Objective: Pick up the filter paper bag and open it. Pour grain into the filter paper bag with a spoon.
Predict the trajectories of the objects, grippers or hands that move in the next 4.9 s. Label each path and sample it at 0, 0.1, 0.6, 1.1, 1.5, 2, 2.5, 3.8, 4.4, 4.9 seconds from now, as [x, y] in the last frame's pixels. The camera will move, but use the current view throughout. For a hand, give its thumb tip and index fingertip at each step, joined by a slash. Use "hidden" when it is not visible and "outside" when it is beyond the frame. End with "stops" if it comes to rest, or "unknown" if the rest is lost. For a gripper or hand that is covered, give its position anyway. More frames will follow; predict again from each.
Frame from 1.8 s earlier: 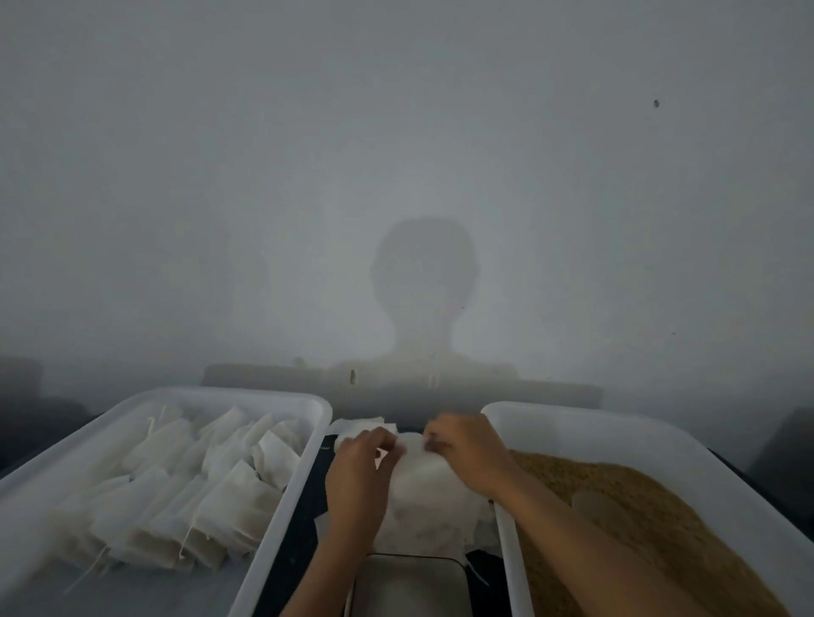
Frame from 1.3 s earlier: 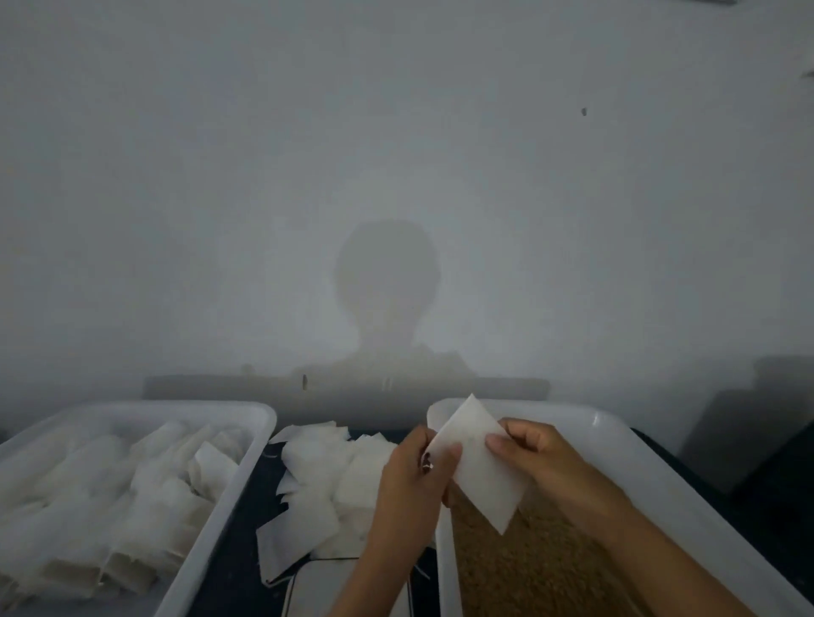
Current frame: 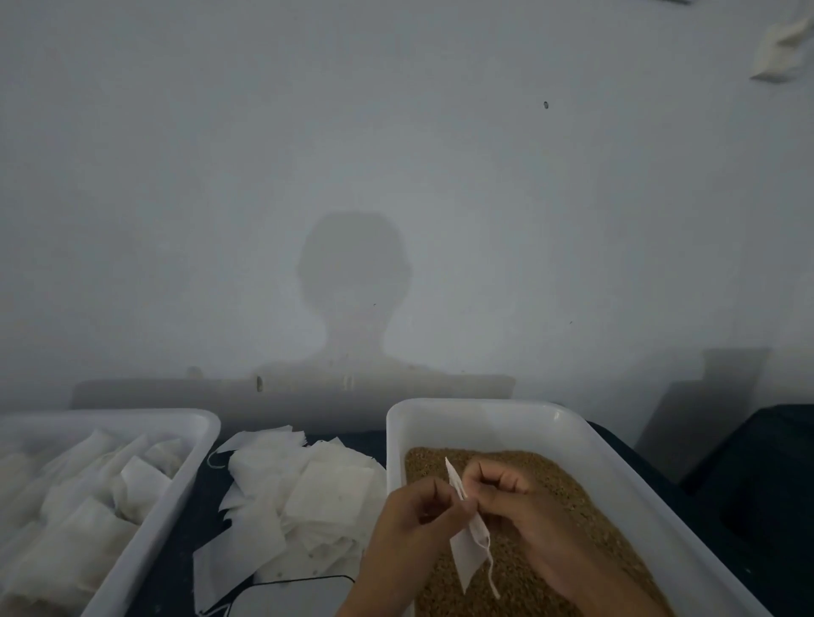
white filter paper bag: [467, 532] [466, 531] [466, 528] [464, 547] [451, 532] [450, 513] [451, 529] [477, 543] [451, 499] [437, 503]
clear plastic scoop: [509, 513] [509, 513] [509, 513] [509, 513] [536, 529] [561, 496] [546, 566] [565, 490] [589, 566] [558, 551]
left hand: [474, 500]/[466, 520] [466, 500]/[463, 517] [478, 502]/[464, 518] [474, 511]/[471, 506] [470, 505]/[469, 501] [468, 508]/[473, 499] [450, 517]/[465, 514] [502, 527]/[498, 515] [438, 462]/[436, 476] [438, 477]/[439, 489]
right hand: [458, 488]/[469, 508] [459, 480]/[468, 506] [465, 487]/[471, 517] [540, 564]/[558, 574] [546, 552]/[558, 569] [578, 502]/[591, 512] [555, 545]/[566, 596] [563, 461]/[621, 488] [597, 542]/[649, 586] [574, 527]/[601, 588]

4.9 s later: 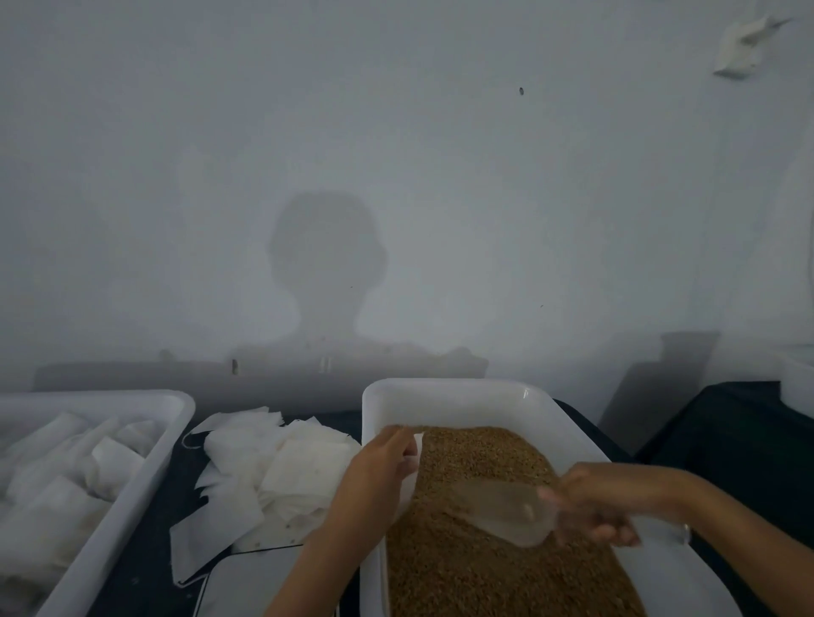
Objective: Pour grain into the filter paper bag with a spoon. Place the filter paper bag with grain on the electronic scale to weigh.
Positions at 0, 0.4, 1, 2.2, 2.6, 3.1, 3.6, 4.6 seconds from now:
white filter paper bag: [410, 473] [424, 490] [408, 484] [213, 504] [236, 572] [263, 580] stops
clear plastic scoop: [519, 511] [504, 448] [519, 472] [473, 538] stops
left hand: [411, 449]/[411, 460] [433, 478]/[432, 478] [407, 443]/[409, 459] [203, 443]/[200, 471] [219, 519]/[214, 492] [219, 542]/[215, 527] [154, 562]/[165, 552] [217, 569]/[199, 544]
right hand: [533, 489]/[556, 542] [516, 431]/[553, 464] [544, 470]/[577, 479] [379, 486]/[365, 474] [269, 529]/[271, 537] [304, 534]/[293, 522] [336, 541]/[323, 527] outside/[299, 570]

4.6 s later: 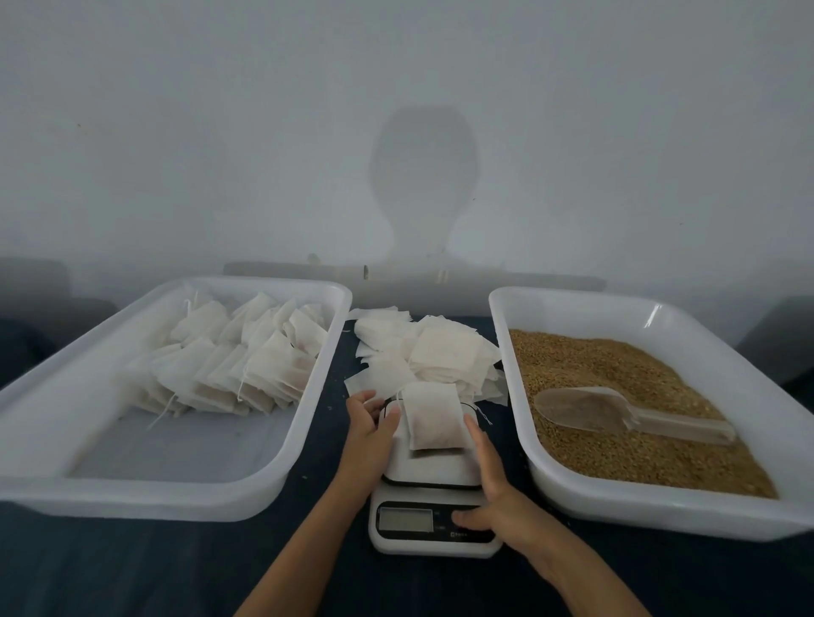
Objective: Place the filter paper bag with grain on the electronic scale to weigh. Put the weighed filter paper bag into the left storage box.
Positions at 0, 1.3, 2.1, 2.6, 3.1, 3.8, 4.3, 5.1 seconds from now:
white filter paper bag: [434, 416] [433, 416] [430, 380] [433, 393] [436, 405] [437, 408] [436, 407] [198, 361]
left hand: [396, 403]/[378, 388] [396, 401]/[399, 394] [413, 361]/[411, 372] [413, 372]/[414, 381] [403, 384]/[401, 386] [355, 380]/[357, 380] [402, 381]/[403, 396] [207, 337]/[186, 323]
right hand: [449, 515]/[461, 411] [460, 411]/[456, 397] [453, 377]/[449, 379] [453, 388]/[446, 392] [450, 398]/[452, 402] [481, 395]/[472, 389] [456, 378]/[463, 408] [193, 313]/[207, 328]

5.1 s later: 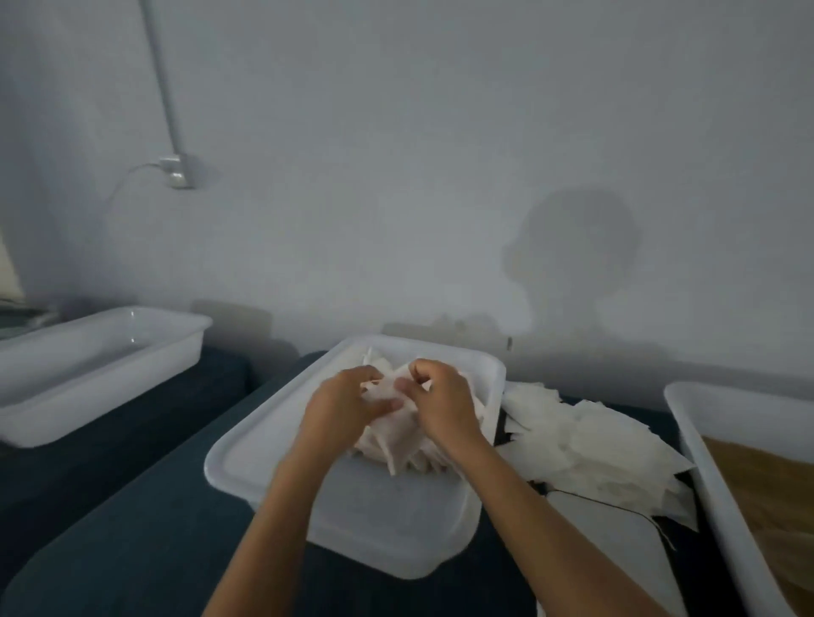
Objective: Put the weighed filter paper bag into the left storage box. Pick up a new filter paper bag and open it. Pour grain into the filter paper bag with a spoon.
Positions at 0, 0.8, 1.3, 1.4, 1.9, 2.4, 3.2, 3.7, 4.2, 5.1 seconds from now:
white filter paper bag: [394, 420] [273, 467] [268, 464] [267, 463] [267, 463] [267, 463] hidden hidden hidden hidden
white filter paper bag: [528, 458] [528, 458] [528, 458] [525, 458] [532, 417] [811, 470] outside outside outside [812, 463]
left hand: [401, 399]/[384, 384] [258, 440]/[260, 430] [358, 393]/[345, 380] [392, 398]/[379, 390] [474, 405]/[464, 391] [780, 432]/[773, 450] outside outside outside [800, 486]/[813, 461]
right hand: [394, 377]/[405, 392] [276, 438]/[281, 428] [549, 427]/[545, 413] [536, 470]/[525, 435] [546, 401]/[541, 412] [778, 430]/[764, 444] outside/[803, 489] outside/[804, 505] outside outside

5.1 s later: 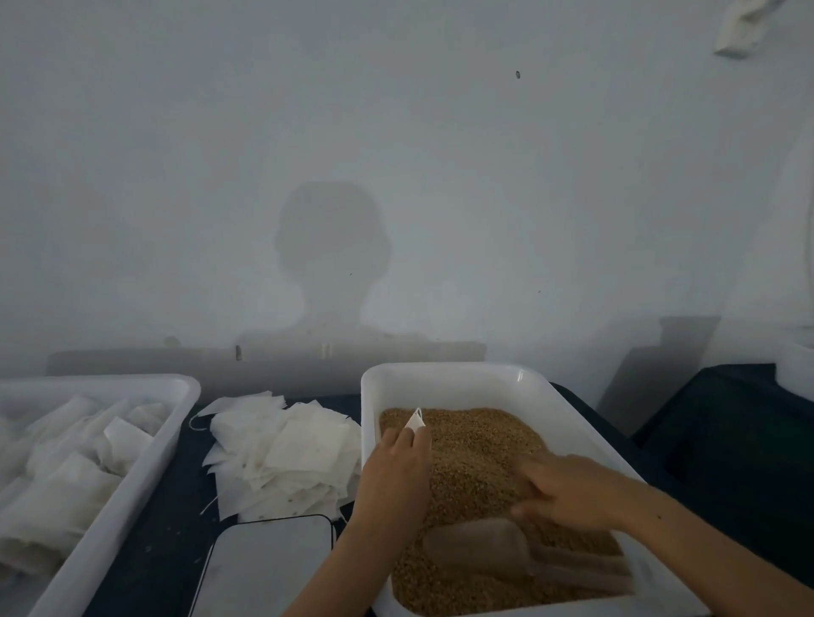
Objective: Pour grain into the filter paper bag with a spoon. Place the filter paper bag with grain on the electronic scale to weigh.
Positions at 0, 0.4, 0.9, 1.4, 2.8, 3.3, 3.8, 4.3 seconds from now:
white filter paper bag: [416, 426] [414, 431] [410, 434] [407, 419] [445, 465] [434, 464] [429, 442] [394, 430]
clear plastic scoop: [502, 551] [500, 548] [530, 471] [482, 495] [526, 427] [526, 427] [511, 470] [510, 471]
left hand: [420, 445]/[431, 419] [418, 452]/[427, 429] [405, 456]/[420, 423] [404, 445]/[419, 412] [460, 452]/[456, 443] [429, 433]/[437, 416] [416, 406]/[417, 417] [382, 386]/[382, 382]
right hand: [506, 512]/[522, 496] [542, 556]/[537, 536] [554, 458]/[566, 469] [500, 504]/[503, 506] [582, 430]/[572, 430] [577, 454]/[576, 453] [535, 500]/[519, 485] [401, 406]/[392, 401]

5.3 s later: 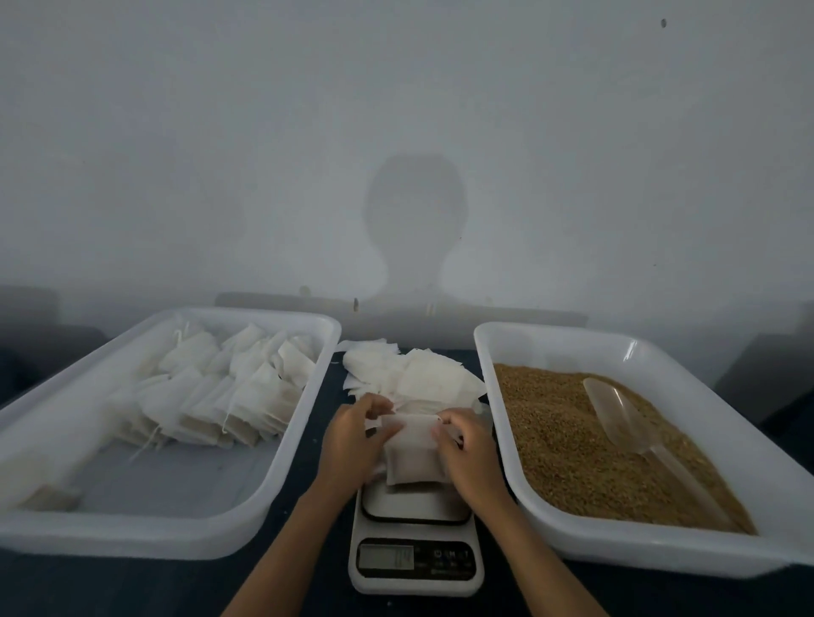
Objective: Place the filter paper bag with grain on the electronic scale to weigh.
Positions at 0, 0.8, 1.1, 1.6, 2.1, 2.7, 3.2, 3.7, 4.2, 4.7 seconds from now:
white filter paper bag: [415, 449] [414, 453] [414, 453] [411, 448] [475, 370] [649, 416] [653, 426] [652, 429] [646, 430] [612, 451]
left hand: [400, 420]/[394, 410] [346, 418]/[354, 415] [356, 420]/[364, 416] [409, 414]/[409, 410] [469, 333]/[461, 339] [604, 386]/[606, 389] [608, 405]/[602, 412] [606, 422]/[598, 426] [605, 402]/[602, 408] [640, 408]/[636, 404]
right hand: [431, 423]/[430, 422] [463, 427]/[456, 419] [453, 425]/[450, 419] [423, 417]/[423, 402] [474, 381]/[503, 346] [658, 418]/[667, 394] [665, 425]/[669, 413] [665, 419]/[676, 403] [658, 429]/[657, 411] [604, 425]/[606, 419]

